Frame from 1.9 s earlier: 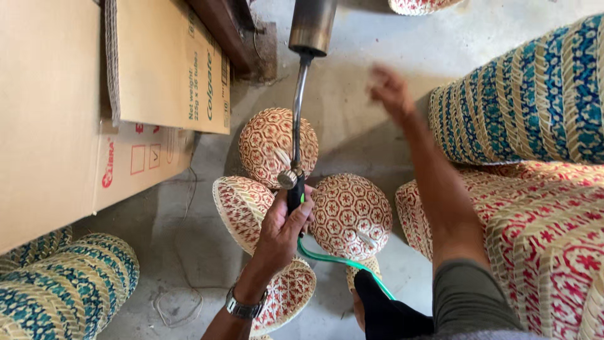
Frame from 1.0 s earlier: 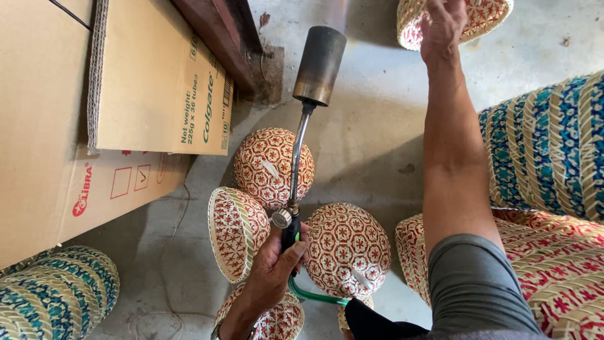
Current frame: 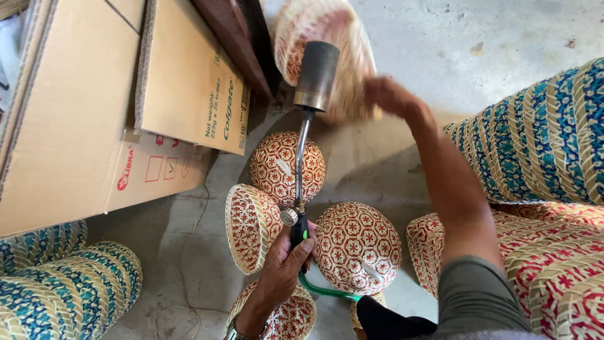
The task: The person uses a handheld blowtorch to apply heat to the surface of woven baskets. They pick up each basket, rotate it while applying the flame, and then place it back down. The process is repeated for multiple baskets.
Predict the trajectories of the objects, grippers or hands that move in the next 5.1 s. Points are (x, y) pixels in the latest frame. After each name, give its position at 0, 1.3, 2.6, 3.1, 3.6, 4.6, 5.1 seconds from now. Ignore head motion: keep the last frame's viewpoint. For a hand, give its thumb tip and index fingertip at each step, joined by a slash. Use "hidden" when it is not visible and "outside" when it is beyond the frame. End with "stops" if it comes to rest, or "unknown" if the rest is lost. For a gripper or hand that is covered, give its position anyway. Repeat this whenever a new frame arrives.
gas blowtorch with green hose: (300, 156) (305, 213) outside outside outside outside outside
nested stack of red woven baskets: (321, 52) (269, 307) stops
red patterned woven bowl basket: (351, 94) (347, 133) (327, 311) stops
left hand: (310, 239)/(315, 231) (320, 304)/(323, 293) outside outside outside outside outside
right hand: (364, 92)/(359, 96) (350, 180)/(361, 178) outside outside outside outside outside

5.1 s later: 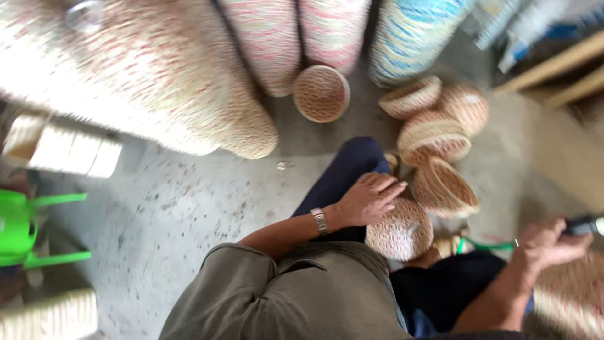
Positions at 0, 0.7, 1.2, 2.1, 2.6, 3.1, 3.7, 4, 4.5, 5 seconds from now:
gas blowtorch with green hose: (585, 226) (573, 215) outside outside (592, 184) outside (591, 173) (553, 174) (471, 175) (465, 168)
red patterned woven dome basket: (321, 93) (321, 93) (321, 93) (321, 93) (313, 75) (306, 87) (299, 129) (319, 92) (397, 179) (387, 190)
red patterned woven dome basket: hidden hidden hidden hidden hidden hidden hidden hidden (448, 259) (434, 273)
left hand: (392, 208)/(400, 186) (359, 213)/(362, 191) (332, 141)/(328, 127) (315, 101)/(320, 87) (341, 64)/(324, 67) (314, 94)/(304, 91) (290, 127)/(289, 129) (297, 97)/(299, 90) (391, 179)/(398, 175) (382, 192)/(391, 188)
right hand: (583, 231)/(569, 227) (554, 211)/(564, 207) (565, 212)/(562, 224) (555, 194)/(547, 205) (552, 190)/(542, 197) (542, 176)/(538, 185) (530, 200)/(532, 205) (500, 204)/(502, 213) (425, 205)/(449, 206) (430, 198)/(449, 208)

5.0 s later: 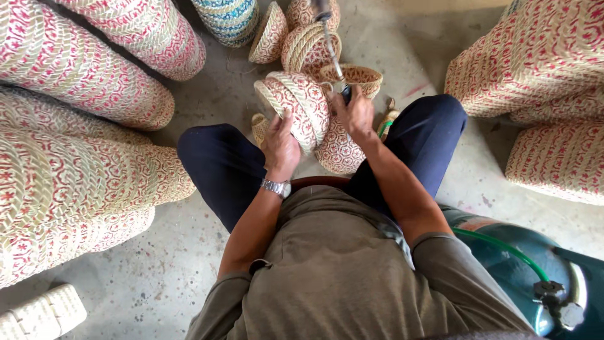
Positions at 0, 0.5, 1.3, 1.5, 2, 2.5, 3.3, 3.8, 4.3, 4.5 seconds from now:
gas blowtorch with green hose: (331, 52) (323, 48) (316, 90) (310, 100) (316, 96) (324, 78) (316, 77) (328, 60) (303, 75) (306, 76)
red patterned woven dome basket: (288, 110) (282, 93) (196, 56) (195, 53) (182, 45) (192, 50) (205, 48) (212, 47) (232, 51) (226, 49)
red patterned woven dome basket: (313, 106) (319, 109) (245, 139) stops
left hand: (287, 114)/(292, 107) (288, 116)/(287, 104) (154, 74)/(160, 67) (145, 68)/(151, 56) (120, 58)/(133, 43) (130, 41)/(139, 37) (173, 41)/(180, 61) (172, 53)/(186, 52) (212, 65)/(218, 57) (206, 64)/(209, 55)
right hand: (328, 94)/(348, 92) (327, 95)/(344, 93) (344, 126)/(356, 129) (341, 130)/(352, 131) (347, 126)/(355, 137) (355, 110)/(365, 128) (351, 105)/(365, 124) (353, 92)/(369, 111) (341, 103)/(356, 105) (341, 107)/(358, 110)

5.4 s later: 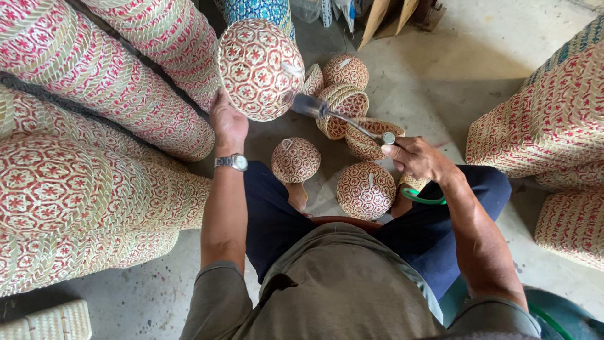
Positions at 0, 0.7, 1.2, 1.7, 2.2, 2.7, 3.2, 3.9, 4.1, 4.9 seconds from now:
gas blowtorch with green hose: (349, 122) (367, 109) (365, 93) (373, 84) (347, 67) (331, 88) (395, 47) (395, 62) (349, 103) (322, 113)
red patterned woven dome basket: (261, 70) (263, 61) (250, 53) (258, 57) (292, 69) (301, 68) (332, 98) (350, 139) (318, 110) (266, 67)
left hand: (219, 87)/(227, 78) (221, 79)/(229, 70) (267, 98)/(271, 86) (267, 116)/(272, 109) (289, 129)/(298, 119) (305, 129)/(311, 119) (355, 155)/(350, 128) (310, 150)/(313, 142) (292, 144)/(291, 130) (259, 120)/(240, 105)
right hand: (385, 146)/(399, 163) (394, 131)/(404, 151) (392, 127)/(404, 139) (398, 115)/(411, 131) (371, 94)/(387, 104) (356, 120)/(372, 121) (379, 96)/(394, 100) (402, 99)/(412, 101) (374, 138)/(376, 131) (346, 143)/(354, 131)

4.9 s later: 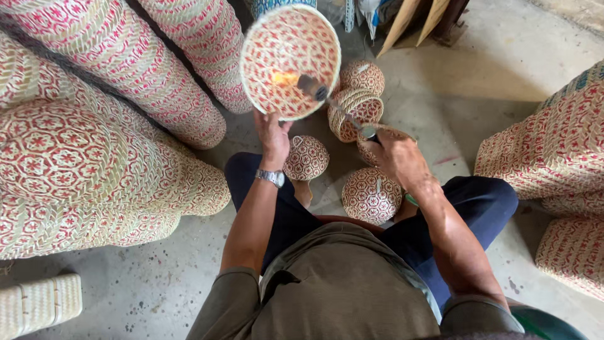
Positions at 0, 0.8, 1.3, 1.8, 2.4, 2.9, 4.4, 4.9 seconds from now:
gas blowtorch with green hose: (344, 113) (359, 119) (355, 110) (378, 118) (390, 107) (383, 103) (409, 89) (400, 89)
red patterned woven dome basket: (291, 62) (278, 60) (304, 78) (287, 64) (300, 81) (326, 93) (353, 135) (346, 122)
left hand: (278, 114)/(260, 97) (277, 112)/(258, 100) (291, 126)/(273, 112) (272, 110)/(255, 94) (267, 106)/(259, 94) (292, 108)/(286, 96) (307, 127)/(311, 130) (351, 175)/(356, 165)
right hand: (365, 145)/(375, 134) (377, 158)/(389, 160) (373, 148)/(378, 143) (392, 156)/(402, 161) (404, 143)/(413, 155) (393, 137)/(404, 143) (394, 135)/(409, 139) (394, 132)/(402, 139)

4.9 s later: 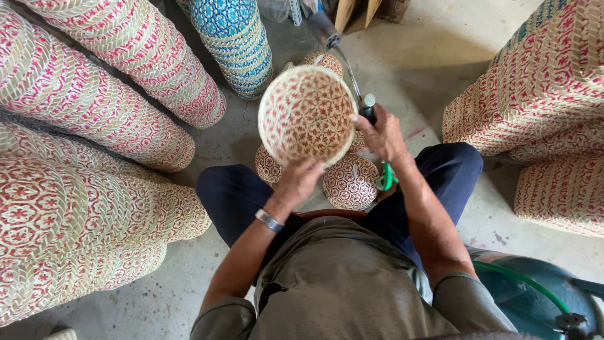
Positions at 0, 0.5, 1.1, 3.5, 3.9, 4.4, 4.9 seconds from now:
gas blowtorch with green hose: (351, 74) (359, 94) (365, 75) (343, 97) (344, 88) (355, 65) (377, 65)
red patterned woven dome basket: (308, 116) (246, 83) (214, 88) outside outside outside hidden
red patterned woven dome basket: (268, 165) (268, 165) (268, 165) (268, 165) (268, 165) (268, 165) (280, 151)
left hand: (324, 167)/(326, 155) (209, 114)/(211, 102) (196, 117)/(198, 111) outside (4, 189)/outside (209, 135)/(186, 120) (284, 150)/(276, 141)
right hand: (355, 117)/(365, 122) (387, 124)/(395, 140) (381, 116)/(385, 136) (363, 128)/(369, 142) (364, 123)/(369, 139) (367, 104)/(376, 114) (380, 108)/(386, 118)

